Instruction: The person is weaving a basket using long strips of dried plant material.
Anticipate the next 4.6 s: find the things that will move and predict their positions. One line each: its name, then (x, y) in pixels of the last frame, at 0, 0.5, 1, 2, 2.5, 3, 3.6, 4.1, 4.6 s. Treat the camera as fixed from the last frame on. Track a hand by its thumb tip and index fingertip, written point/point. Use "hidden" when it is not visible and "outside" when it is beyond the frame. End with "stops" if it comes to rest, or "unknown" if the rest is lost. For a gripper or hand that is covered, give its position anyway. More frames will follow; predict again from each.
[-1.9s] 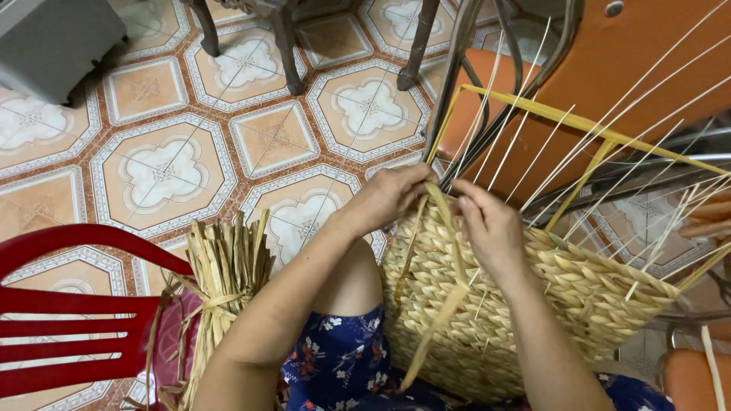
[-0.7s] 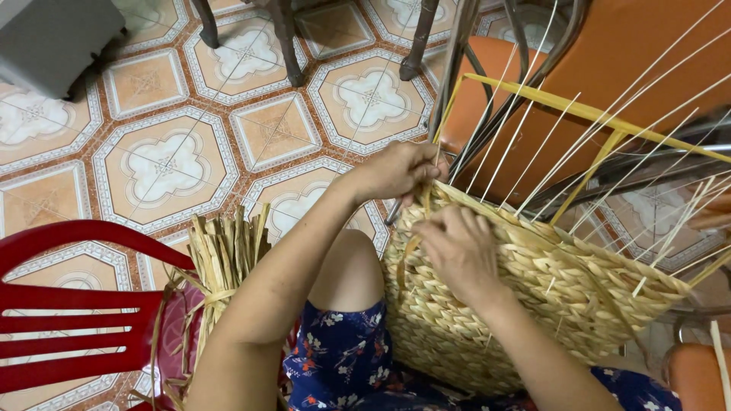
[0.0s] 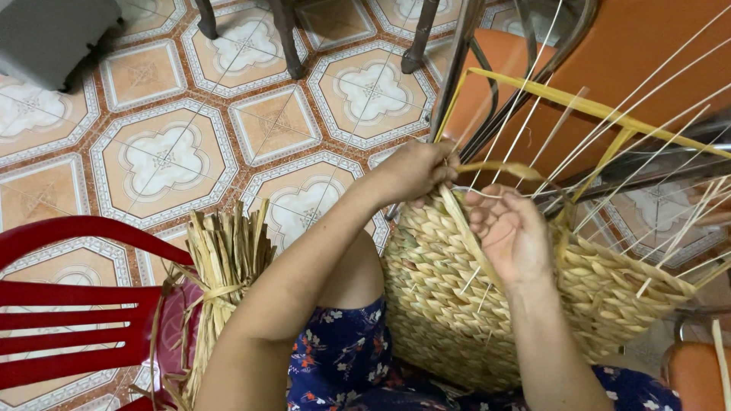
dried plant strip: (477, 251) (504, 267) (499, 261) (557, 170) (513, 224) (544, 229) (509, 211) (563, 172) (500, 264)
dried plant strip: (503, 169) (512, 208) (541, 217) (488, 246) (487, 250) (488, 245) (515, 179) (500, 196) (526, 185)
left hand: (454, 171)/(455, 171) (468, 178)/(464, 182) (456, 174)/(454, 168) (461, 173)/(459, 175) (479, 192)/(484, 194) (463, 176)/(466, 168) (489, 181)/(477, 181) (482, 191)/(476, 186) (489, 184)/(482, 184)
right hand: (505, 191)/(486, 187) (499, 208)/(517, 217) (596, 231)/(597, 230) (505, 171)/(496, 169) (511, 227)/(523, 206) (498, 240)/(505, 232) (524, 205)/(524, 201) (499, 194)/(496, 189) (571, 211)/(570, 182)

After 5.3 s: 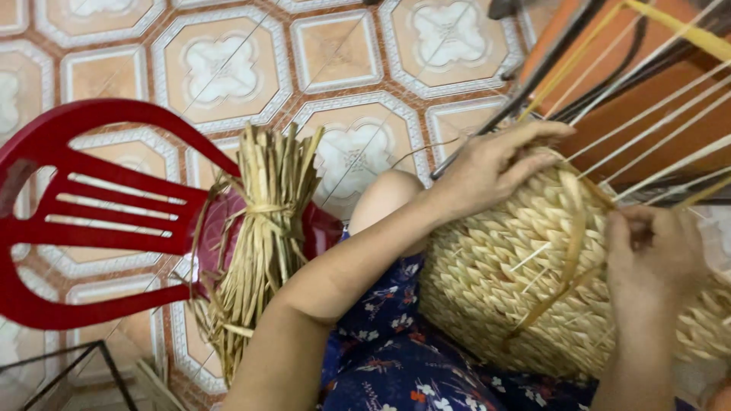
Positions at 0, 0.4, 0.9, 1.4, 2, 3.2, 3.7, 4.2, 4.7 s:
woven basket on yellow frame: (560, 263) (544, 257) (551, 264) (561, 260) (588, 276) (567, 261) stops
dried plant strip: (574, 240) (568, 247) (568, 247) (568, 247) (568, 247) (533, 261) hidden hidden hidden
long dried plant strip: hidden (270, 166) (295, 138) (278, 34) outside (673, 284) (672, 174) (687, 239) (597, 268)
left hand: (561, 167)/(571, 142) (284, 154)/(287, 149) (304, 99)/(302, 103) outside (593, 220)/(593, 201) (565, 159)/(562, 152) (577, 184)/(559, 177) (575, 173)/(570, 177) (585, 168)/(578, 169)
right hand: (611, 218)/(616, 230) (614, 225)/(621, 226) (621, 230)/(625, 233) (609, 227)/(615, 228) outside (554, 210)/(574, 210) (615, 198)/(617, 194) (604, 211)/(596, 200) (621, 239)/(634, 244)

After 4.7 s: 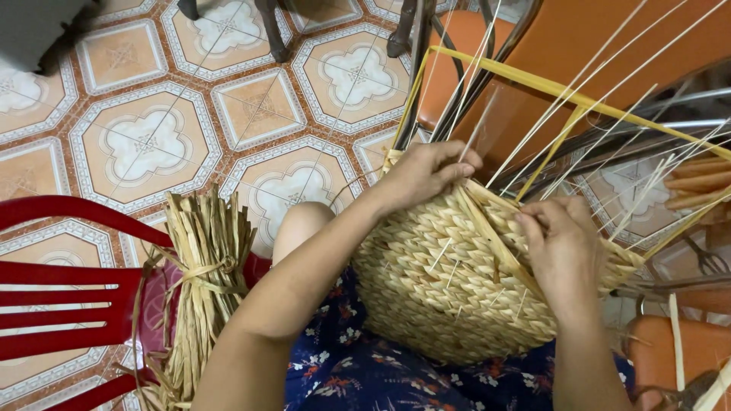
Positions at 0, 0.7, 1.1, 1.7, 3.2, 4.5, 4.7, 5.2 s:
long dried plant strip: (503, 251) (570, 175) (581, 176) (521, 217) (593, 175) (592, 215) (597, 207) (552, 246)
left hand: (469, 170)/(467, 172) (488, 188)/(478, 184) (481, 177)/(480, 186) (501, 188)/(495, 194) (509, 185)/(506, 192) (525, 212)/(516, 203) (519, 216)/(504, 211) (510, 188)/(506, 187)
right hand: (518, 222)/(529, 223) (518, 203)/(520, 197) (531, 179)/(523, 179) (529, 228)/(543, 223) (560, 203)/(553, 198) (557, 231)/(571, 224) (549, 209)/(566, 208) (548, 194)/(544, 175)

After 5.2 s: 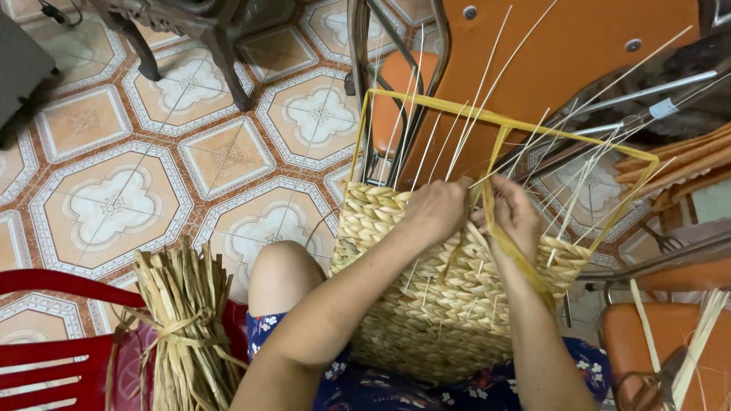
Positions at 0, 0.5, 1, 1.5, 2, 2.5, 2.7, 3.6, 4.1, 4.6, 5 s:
long dried plant strip: (508, 245) (452, 172) (519, 195) (533, 250) (551, 263) (559, 277) (571, 293) (564, 229) (518, 278) (615, 286) (557, 204)
left hand: (462, 197)/(460, 197) (465, 195)/(468, 198) (457, 182)/(466, 184) (374, 182)/(383, 176) (425, 209)/(435, 204) (463, 219)/(482, 211) (473, 239)/(485, 220) (485, 212)/(483, 215) (497, 213)/(499, 216) (501, 229)/(491, 228) (483, 228)/(490, 222)
right hand: (496, 198)/(490, 181) (507, 192)/(501, 191) (534, 234)/(532, 230) (607, 273)/(601, 271) (611, 297)/(594, 286) (455, 249)/(480, 245) (485, 244)/(487, 244) (500, 229)/(504, 225) (518, 246)/(527, 245) (527, 241)/(528, 234) (515, 216)/(514, 210)

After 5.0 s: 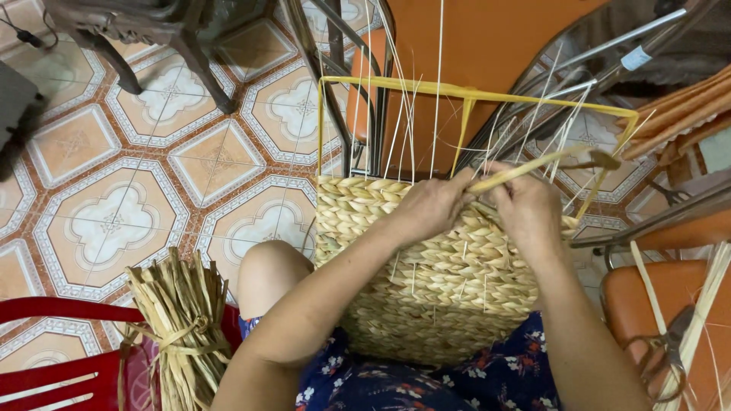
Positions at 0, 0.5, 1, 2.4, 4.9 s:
long dried plant strip: (531, 167) (509, 231) (510, 213) (519, 241) hidden
left hand: (459, 201)/(466, 194) (470, 193)/(476, 194) (473, 181)/(475, 180) (493, 210)/(504, 208) (373, 95)/(370, 93)
right hand: (492, 185)/(491, 178) (526, 209)/(523, 192) (528, 223)/(542, 223) (518, 214)/(527, 199) unknown

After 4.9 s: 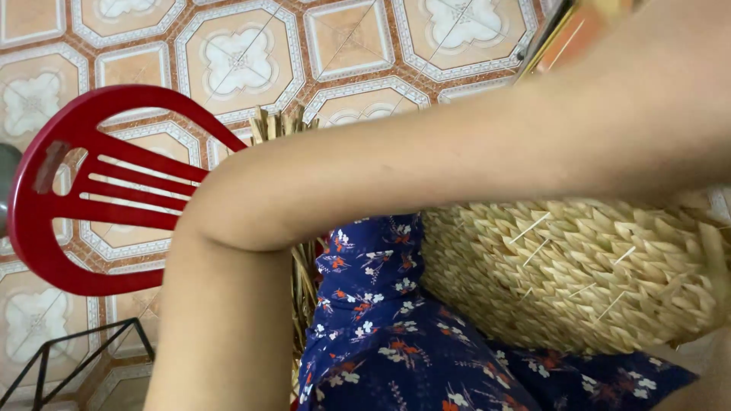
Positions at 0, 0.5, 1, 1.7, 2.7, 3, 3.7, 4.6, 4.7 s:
woven basket on yellow frame: hidden (599, 248) (592, 254) (589, 255) (595, 259) (584, 258) (590, 255) (572, 260) (583, 260)
left hand: (688, 7)/(681, 3) outside (725, 243)/(725, 232) outside outside outside/(723, 256) outside outside/(724, 260) outside

